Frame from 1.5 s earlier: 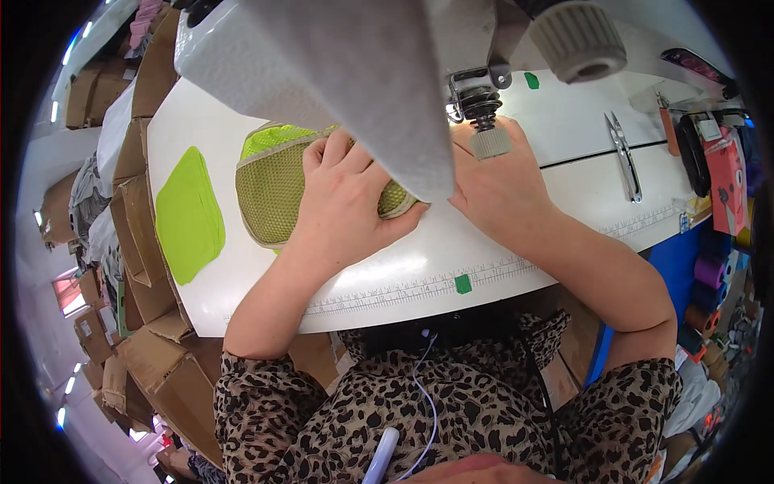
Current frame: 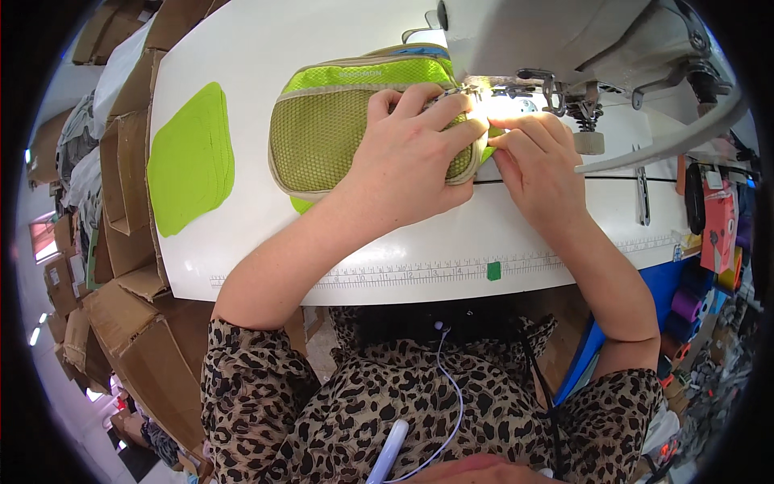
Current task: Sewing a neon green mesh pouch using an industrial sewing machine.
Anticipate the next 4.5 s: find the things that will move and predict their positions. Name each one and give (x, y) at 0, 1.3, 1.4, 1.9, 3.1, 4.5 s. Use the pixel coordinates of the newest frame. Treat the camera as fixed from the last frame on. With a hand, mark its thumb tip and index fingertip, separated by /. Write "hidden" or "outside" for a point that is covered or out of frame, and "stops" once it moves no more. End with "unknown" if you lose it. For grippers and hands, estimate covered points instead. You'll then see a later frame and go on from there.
neon green mesh pouch with beige trim: (366, 131) (376, 134) (375, 134) (375, 132) (383, 124) (380, 114)
left hand: (454, 172)/(477, 132) (458, 185)/(474, 145) (458, 184)/(474, 144) (460, 183)/(479, 144) (474, 167)/(492, 133) (446, 145)/(484, 121)
right hand: (496, 149)/(500, 143) (489, 161)/(500, 155) (488, 161)/(501, 155) (496, 160)/(499, 150) (514, 146)/(519, 143) (496, 137)/(499, 124)

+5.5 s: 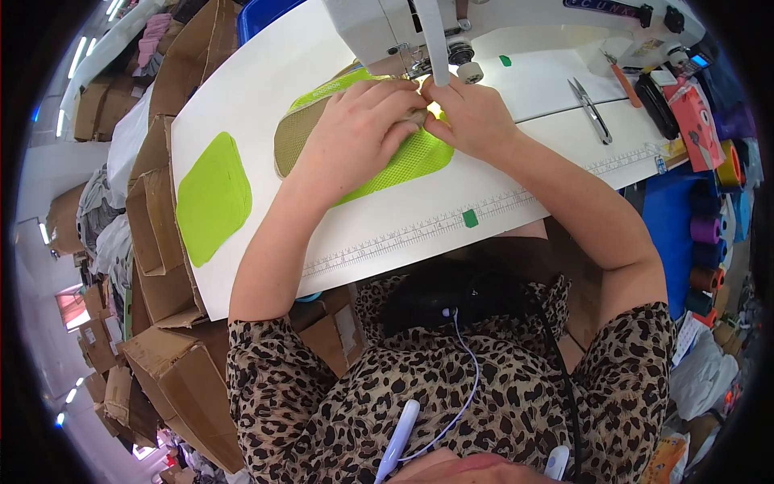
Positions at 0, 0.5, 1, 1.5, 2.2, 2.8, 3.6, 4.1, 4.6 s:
left hand: (409, 123)/(420, 103) (396, 120)/(408, 110) (392, 125)/(398, 111) (392, 117)/(392, 109) (397, 113)/(401, 103) (405, 118)/(418, 104) (409, 114)/(417, 109) (388, 111)/(392, 99) (390, 105)/(392, 98)
right hand: (423, 114)/(426, 96) (427, 114)/(429, 105) (417, 118)/(413, 103) (413, 116)/(407, 105) (418, 111)/(410, 98) (417, 122)/(414, 109) (419, 125)/(419, 110) (417, 116)/(405, 92) (413, 101)/(410, 87)

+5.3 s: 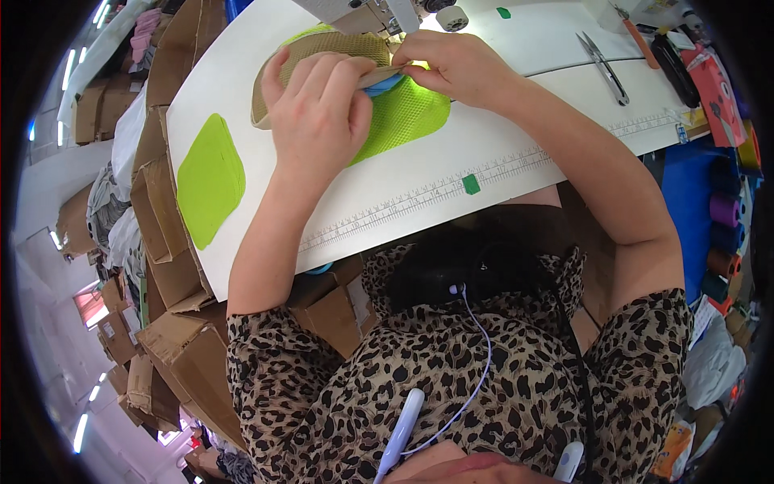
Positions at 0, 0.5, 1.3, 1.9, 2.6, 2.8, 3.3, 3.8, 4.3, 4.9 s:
neon green mesh pouch with beige trim: (336, 85) (330, 80) (323, 101) (322, 116) (333, 137) (326, 129) (336, 138) (348, 137) (342, 137) (350, 131)
left hand: (357, 85)/(369, 69) (392, 78)/(409, 68) unknown
right hand: (404, 72)/(397, 62) (418, 84)/(401, 67) (445, 124)/(432, 113) (455, 154)/(429, 136) (454, 169)/(443, 159) (446, 170)/(424, 150) (463, 175)/(453, 165) (471, 162)/(458, 145) (460, 159)/(448, 141) (460, 150)/(460, 144)

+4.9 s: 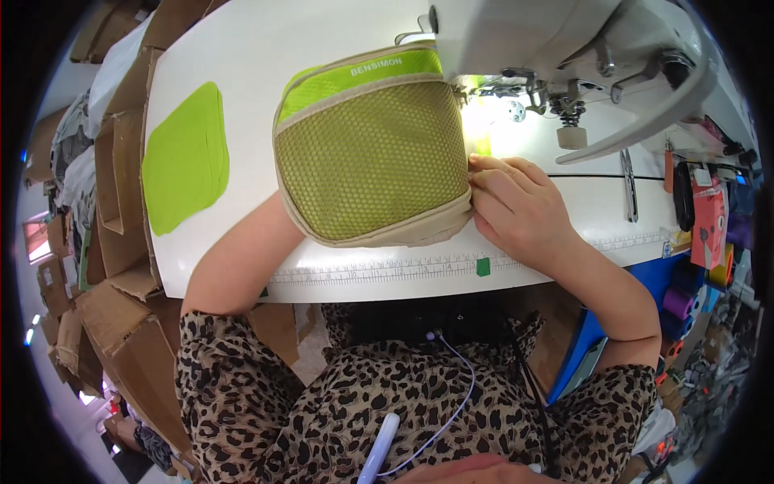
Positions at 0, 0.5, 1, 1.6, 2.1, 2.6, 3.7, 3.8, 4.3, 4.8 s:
neon green mesh pouch with beige trim: (373, 148) (374, 143) (390, 132) (368, 128) (372, 124) (366, 129) (362, 126) (362, 122) (364, 102) (364, 112)
right hand: (477, 204)/(480, 198) (480, 196)/(483, 191) (489, 197)/(478, 180) (479, 193)/(473, 180) (484, 187)/(485, 180) (484, 186)/(479, 177) (485, 179)/(485, 174) (493, 179)/(492, 171) (486, 149)/(487, 145) (484, 159)/(485, 153)

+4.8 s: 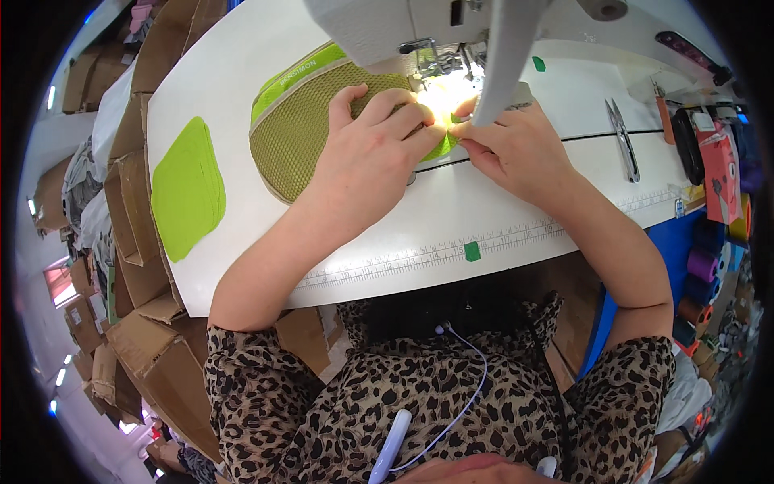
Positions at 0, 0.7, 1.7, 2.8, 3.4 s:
neon green mesh pouch with beige trim: (339, 121) (338, 125) (328, 102) (307, 53) (320, 87)
left hand: (396, 152)/(433, 132) (415, 153)/(436, 133) (402, 122)/(421, 106) (389, 98)/(418, 98) (385, 110)/(386, 109)
right hand: (466, 144)/(466, 138) (474, 148)/(463, 138) (477, 126)/(456, 110) (459, 110)/(435, 95) (430, 110)/(417, 88)

